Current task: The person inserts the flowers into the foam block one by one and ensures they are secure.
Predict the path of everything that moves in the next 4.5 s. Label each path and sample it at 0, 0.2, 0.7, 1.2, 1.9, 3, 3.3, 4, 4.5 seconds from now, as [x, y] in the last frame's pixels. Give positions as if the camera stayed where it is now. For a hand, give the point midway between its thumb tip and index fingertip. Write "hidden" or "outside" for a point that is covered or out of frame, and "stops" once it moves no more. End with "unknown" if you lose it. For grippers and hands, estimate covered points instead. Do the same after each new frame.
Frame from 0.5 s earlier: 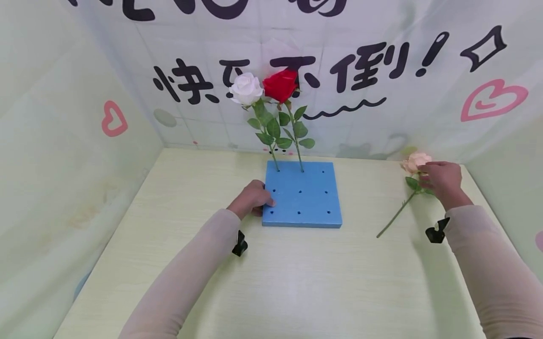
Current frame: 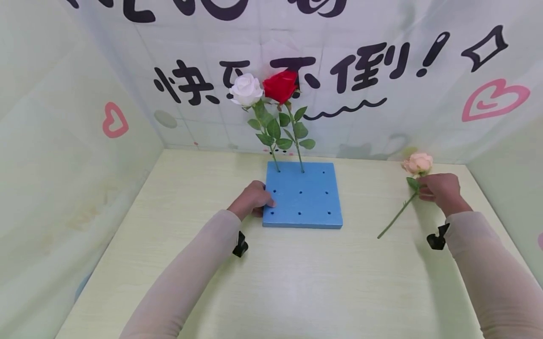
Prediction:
peach artificial rose: [416, 189] [416, 189] [416, 190] [417, 191] [419, 190] [419, 182] [419, 175] [407, 158] [396, 147]
right hand: [407, 179] [407, 183] [405, 187] [405, 190] [409, 190] [408, 176] [406, 168] [396, 150] [388, 139]

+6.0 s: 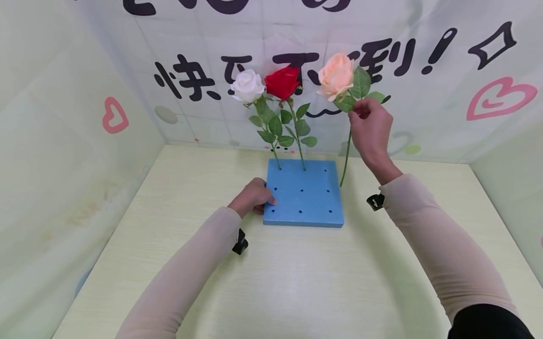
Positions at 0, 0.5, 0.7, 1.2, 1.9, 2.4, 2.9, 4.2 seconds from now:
peach artificial rose: [351, 118] [345, 113] [344, 112] [341, 112] [338, 116] [336, 119] stops
right hand: [343, 110] [338, 106] [337, 105] [334, 105] [331, 110] [329, 114] [326, 115] [325, 116]

